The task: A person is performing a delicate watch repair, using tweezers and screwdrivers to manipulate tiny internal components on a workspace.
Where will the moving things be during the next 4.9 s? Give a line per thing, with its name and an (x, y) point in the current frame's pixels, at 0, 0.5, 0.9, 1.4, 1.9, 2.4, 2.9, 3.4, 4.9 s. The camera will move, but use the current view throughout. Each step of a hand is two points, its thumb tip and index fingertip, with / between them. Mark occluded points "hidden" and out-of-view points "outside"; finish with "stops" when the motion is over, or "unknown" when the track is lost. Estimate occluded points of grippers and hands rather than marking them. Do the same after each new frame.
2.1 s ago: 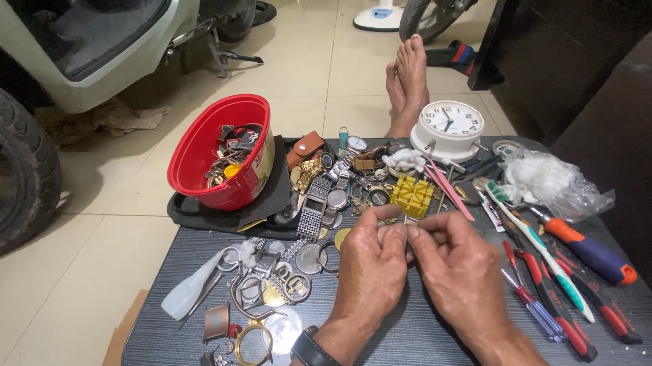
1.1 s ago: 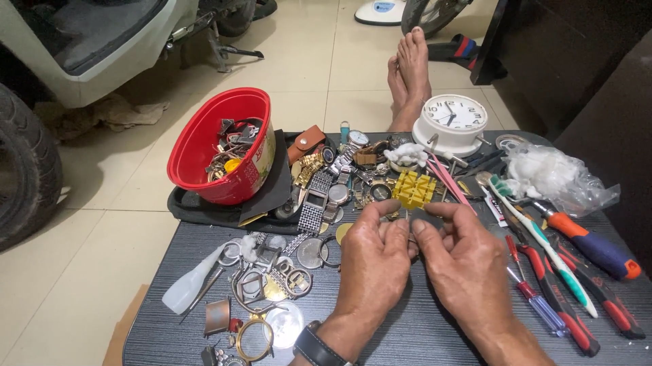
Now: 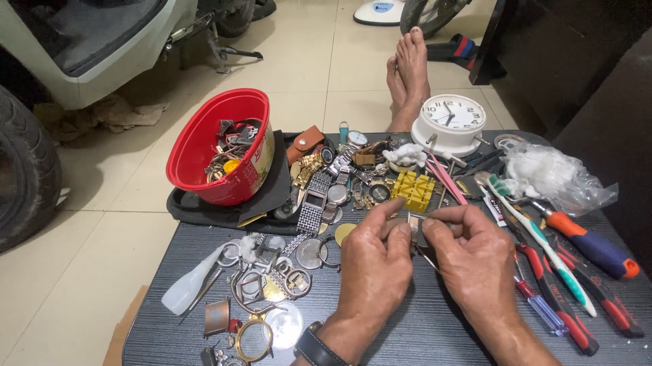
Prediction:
small dark sandpaper piece: (423, 234) (414, 231) (419, 233) (420, 233) (424, 230) (416, 234) (413, 240) (415, 238) (429, 220)
left hand: (403, 233)/(403, 199) (400, 230)/(389, 187) (409, 234)/(412, 221) (409, 233)/(416, 226) (407, 234)/(410, 221) (404, 238)/(413, 222) (400, 226)/(404, 221) (405, 225)/(407, 223) (406, 234)/(397, 194)
right hand: (431, 229)/(432, 222) (421, 225)/(428, 215) (422, 232)/(431, 214) (424, 232)/(429, 219) (430, 226)/(437, 217) (423, 232)/(427, 226) (418, 236)/(424, 230) (421, 234)/(427, 225) (428, 228)/(434, 205)

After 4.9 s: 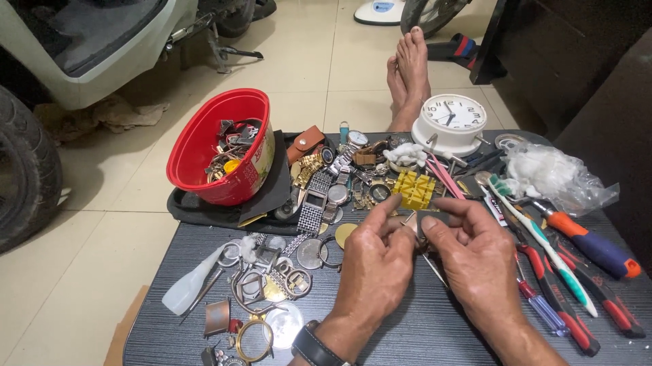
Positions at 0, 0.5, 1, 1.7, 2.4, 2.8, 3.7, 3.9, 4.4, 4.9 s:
small rectangular metal watch clasp: (411, 223) (411, 221) (411, 222) (414, 222) (416, 221) (411, 220) (404, 219) (391, 218) (397, 216) (408, 223)
small dark sandpaper piece: (429, 221) (416, 235) (416, 231) (418, 239) (420, 235) (415, 238) (412, 235) (433, 217) (432, 223) (417, 234)
left hand: (406, 235)/(397, 194) (404, 229)/(403, 204) (410, 230)/(416, 221) (410, 228)/(412, 223) (410, 227)/(410, 223) (406, 225)/(408, 222) (396, 225)/(395, 201) (390, 222)/(384, 195) (395, 222)/(389, 191) (402, 226)/(408, 215)
right hand: (427, 229)/(434, 206) (420, 237)/(423, 215) (422, 233)/(428, 217) (422, 231)/(427, 221) (427, 228)/(433, 222) (420, 231)/(424, 225) (417, 234)/(427, 214) (439, 224)/(448, 209) (443, 223)/(452, 210) (427, 230)/(435, 211)

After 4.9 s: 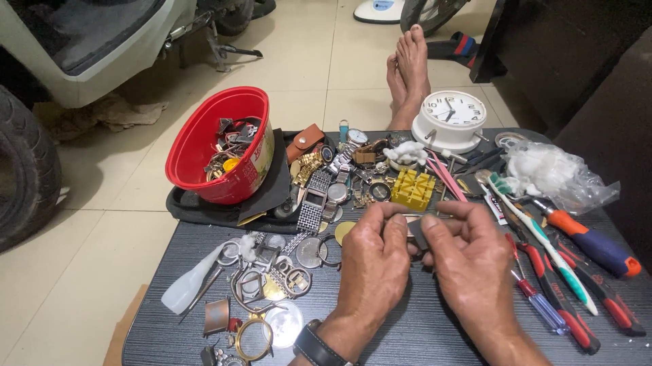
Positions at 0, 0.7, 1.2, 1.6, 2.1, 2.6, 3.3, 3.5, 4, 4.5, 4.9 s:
small dark sandpaper piece: (419, 232) (415, 232) (412, 238) (413, 236) (413, 238) (411, 242) (414, 247) (429, 231) (413, 242) stops
left hand: (404, 224)/(410, 213) (400, 220)/(411, 217) (391, 219)/(391, 202) (396, 221)/(394, 204) (396, 221)/(396, 204) (393, 219)/(393, 204) (392, 219)/(392, 202) (392, 219)/(393, 201) (394, 220)/(394, 201) stops
right hand: (429, 228)/(437, 209) (419, 233)/(422, 218) (417, 238)/(424, 214) (414, 237)/(421, 217) (414, 236)/(424, 210) (410, 237)/(410, 226) (412, 238)/(422, 208) (417, 235)/(424, 205) (414, 232)/(421, 210) (417, 229)/(428, 209) (417, 229)/(428, 210)

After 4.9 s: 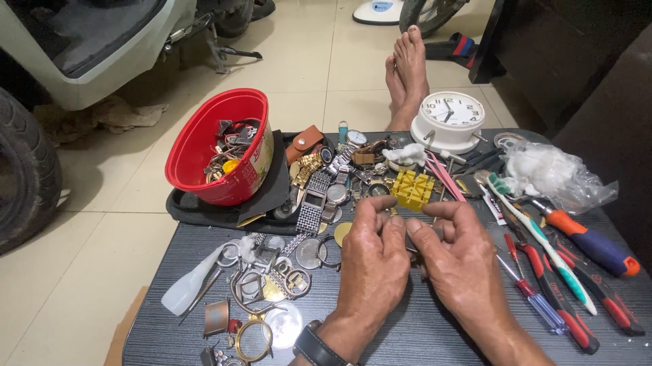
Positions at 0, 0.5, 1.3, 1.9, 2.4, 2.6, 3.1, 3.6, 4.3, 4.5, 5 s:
small dark sandpaper piece: (411, 239) (419, 236) (418, 238) (415, 233) (435, 220) (418, 220) (421, 222) (418, 233) (412, 238) (415, 235) (420, 226)
left hand: (397, 222)/(395, 200) (406, 224)/(409, 225) (402, 225)/(404, 201) (404, 222)/(405, 212) (395, 217)/(392, 208) (403, 223)/(397, 211) (408, 226)/(404, 200) (407, 228)/(413, 229) (400, 222)/(409, 222) (400, 222)/(406, 224) (398, 219)/(403, 217)
right hand: (415, 230)/(426, 211) (423, 227)/(433, 210) (421, 230)/(426, 214) (421, 228)/(423, 216) (440, 218)/(441, 208) (419, 229)/(421, 208) (429, 220)/(439, 200) (421, 227)/(429, 213) (415, 233)/(425, 216) (420, 232)/(427, 206) (411, 233)/(423, 205)

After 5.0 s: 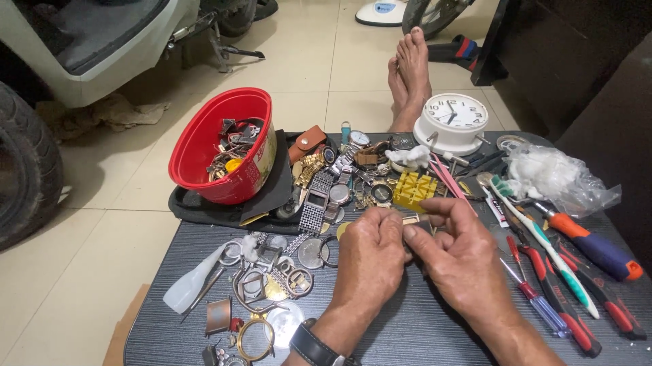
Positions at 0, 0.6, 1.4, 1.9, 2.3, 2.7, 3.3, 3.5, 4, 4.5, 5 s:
small dark sandpaper piece: (421, 228) (421, 229) (427, 222) (425, 226) (427, 222) (423, 229) (428, 221) (429, 226) (433, 217) (428, 228) (428, 226)
right hand: (412, 235)/(424, 207) (411, 235)/(420, 205) (418, 224)/(428, 204) (413, 232)/(424, 204) (417, 228)/(427, 203) (409, 235)/(416, 207) (418, 226)/(428, 205) (418, 230)/(425, 204) (423, 223)/(432, 201) (414, 236)/(421, 204) (413, 232)/(422, 205)

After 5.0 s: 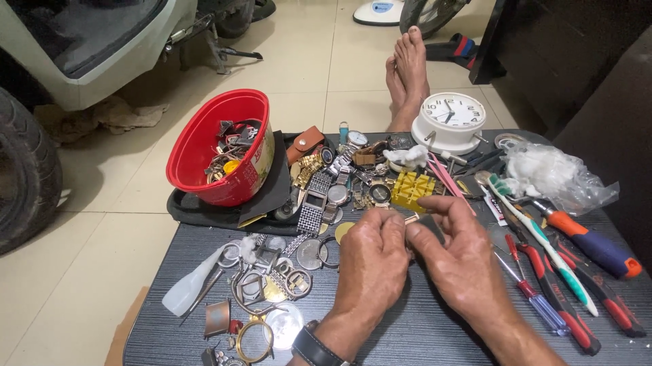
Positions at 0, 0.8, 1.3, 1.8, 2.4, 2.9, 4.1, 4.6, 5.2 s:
left hand: (400, 226)/(407, 224) (405, 226)/(404, 219) (401, 224)/(407, 205) (394, 220)/(394, 208) (405, 225)/(401, 197) (404, 224)/(408, 204) (397, 225)/(390, 196) stops
right hand: (413, 232)/(421, 205) (423, 228)/(430, 206) (412, 237)/(414, 207) (432, 221)/(437, 206) (428, 222)/(436, 211) (414, 230)/(421, 219) (412, 234)/(423, 208) (410, 235)/(420, 214) (424, 227)/(424, 208)

